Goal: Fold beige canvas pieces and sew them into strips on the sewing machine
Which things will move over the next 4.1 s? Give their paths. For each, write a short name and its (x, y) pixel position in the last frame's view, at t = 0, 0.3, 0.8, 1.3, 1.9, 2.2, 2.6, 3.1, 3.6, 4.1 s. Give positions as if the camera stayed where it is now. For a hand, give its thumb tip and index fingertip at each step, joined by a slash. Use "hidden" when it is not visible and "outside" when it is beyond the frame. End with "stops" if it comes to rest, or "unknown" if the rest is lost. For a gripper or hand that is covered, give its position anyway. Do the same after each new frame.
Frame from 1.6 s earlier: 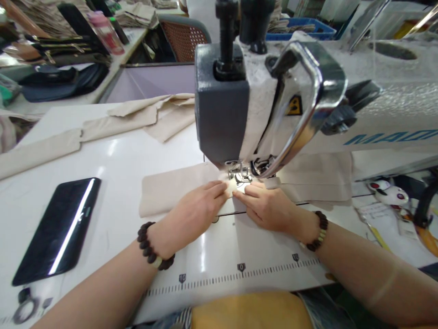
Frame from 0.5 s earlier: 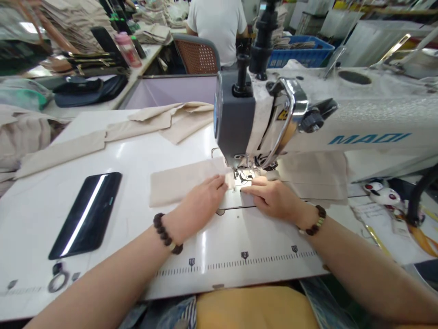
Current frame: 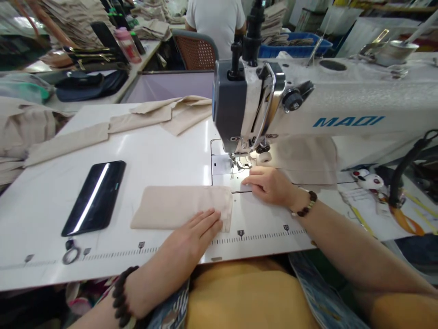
folded beige canvas piece: (182, 207) (186, 204) (196, 205) (200, 204) (199, 205) (199, 205) (200, 205) (191, 201) (184, 200) (182, 198)
left hand: (198, 237)/(227, 225) (198, 226)/(216, 205) (203, 216)/(204, 193) (204, 216)/(201, 190) (204, 216)/(201, 191) (205, 218)/(202, 191) (206, 217)/(203, 193) (196, 206)/(199, 206) (192, 207)/(187, 214) (203, 208)/(191, 215)
right hand: (253, 184)/(243, 188) (245, 192)/(234, 190) (235, 189)/(233, 184) (238, 184)/(238, 190) (236, 186)/(237, 191) (236, 188)/(238, 193) (237, 190)/(241, 196) (236, 232)/(234, 233) (238, 197)/(239, 202) (238, 196)/(241, 201)

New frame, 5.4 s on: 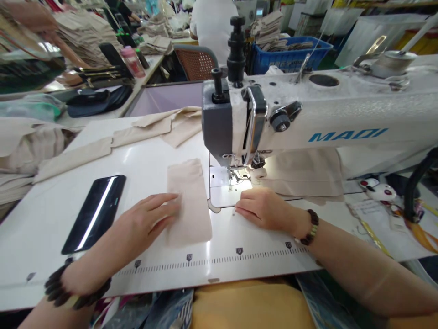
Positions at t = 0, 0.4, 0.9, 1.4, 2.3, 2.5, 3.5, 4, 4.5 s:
folded beige canvas piece: (188, 201) (212, 180) (217, 173) (216, 172) (214, 172) (214, 169) (191, 188) (194, 189) (193, 179)
left hand: (174, 217)/(184, 208) (228, 202)/(223, 195) (227, 191)/(224, 185) (228, 188)/(223, 186) (228, 196)/(232, 196) (228, 191)/(231, 190) unknown
right hand: (236, 210)/(241, 214) (236, 209)/(235, 205) (236, 201)/(234, 198) (237, 197)/(234, 195) (236, 196)/(236, 194) (238, 193)/(233, 186) (237, 196)/(236, 192) (237, 210)/(240, 209) (235, 196)/(234, 189)

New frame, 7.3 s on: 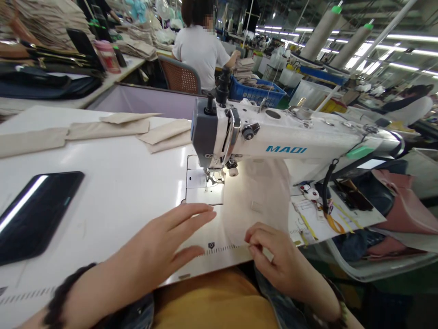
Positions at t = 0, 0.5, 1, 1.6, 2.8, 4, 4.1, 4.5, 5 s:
folded beige canvas piece: (259, 201) (200, 234) (186, 218) (186, 221) (183, 221) stops
left hand: (202, 246)/(218, 219) (158, 236)/(170, 233) (145, 228)/(142, 240) (141, 233)/(149, 220) (142, 229)/(148, 219) (144, 233)/(147, 220) (143, 234)/(147, 219) (144, 231)/(147, 220) (147, 225)/(149, 219)
right hand: (254, 248)/(255, 259) (254, 288)/(234, 230) (221, 218)/(218, 200) (216, 217)/(211, 211) (214, 215)/(209, 211) (215, 215)/(208, 211) (215, 215)/(207, 211) (215, 213)/(208, 212) (219, 215)/(220, 211)

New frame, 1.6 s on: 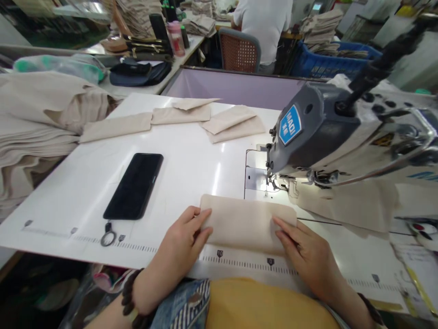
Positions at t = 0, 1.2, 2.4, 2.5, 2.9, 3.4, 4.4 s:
left hand: (208, 225)/(213, 212) (209, 221)/(211, 209) (208, 223)/(209, 209) (208, 224)/(209, 209) (209, 222)/(209, 209) (213, 219)/(211, 210) (242, 231)/(239, 204)
right hand: (282, 232)/(273, 219) (279, 228)/(270, 219) (280, 229)/(269, 219) (281, 229)/(269, 219) (281, 227)/(269, 220) (282, 227)/(281, 221) (245, 235)/(245, 212)

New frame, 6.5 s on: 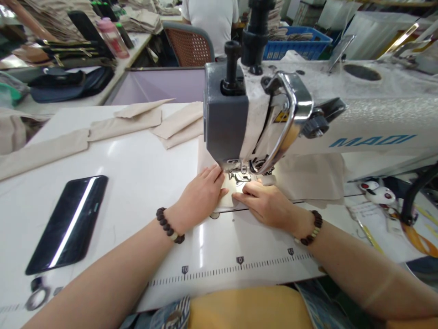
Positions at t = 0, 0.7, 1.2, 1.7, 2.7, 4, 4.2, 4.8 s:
folded beige canvas piece: (218, 175) (217, 175) (216, 173) (212, 165) (186, 181) (188, 177) (189, 172) (185, 170)
left hand: (226, 189)/(225, 182) (235, 206)/(230, 200) (233, 204)/(231, 204) (230, 189)/(230, 188) (232, 200)/(223, 200) (224, 188)/(231, 188) (223, 181)/(230, 181) (214, 181)/(221, 171)
right hand: (244, 199)/(234, 199) (246, 208)/(242, 210) (246, 206)/(236, 204) (246, 195)/(236, 192) stops

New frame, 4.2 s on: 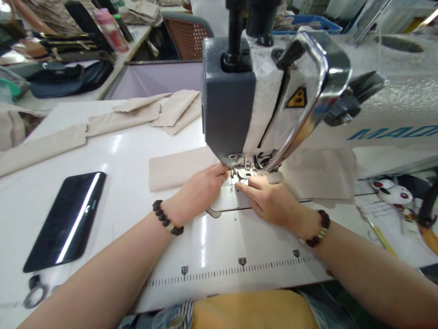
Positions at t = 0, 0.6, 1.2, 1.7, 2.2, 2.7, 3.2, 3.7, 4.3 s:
folded beige canvas piece: (188, 169) (185, 166) (218, 200) (217, 184) (217, 174) (217, 171) (216, 168) (213, 165) (209, 156)
left hand: (224, 179)/(232, 179) (214, 178)/(222, 168) (182, 190)/(180, 168) (231, 199)/(227, 195) (227, 186)/(228, 180) (226, 181)/(227, 178) (226, 179)/(226, 178) (230, 197)/(231, 197) (227, 179)/(230, 181)
right hand: (249, 193)/(238, 189) (251, 194)/(238, 189) (251, 194)/(238, 190) (250, 203)/(241, 203) (247, 194)/(238, 191) (248, 192)/(236, 188) (249, 191)/(235, 182) (246, 199)/(238, 197) (248, 190)/(236, 183)

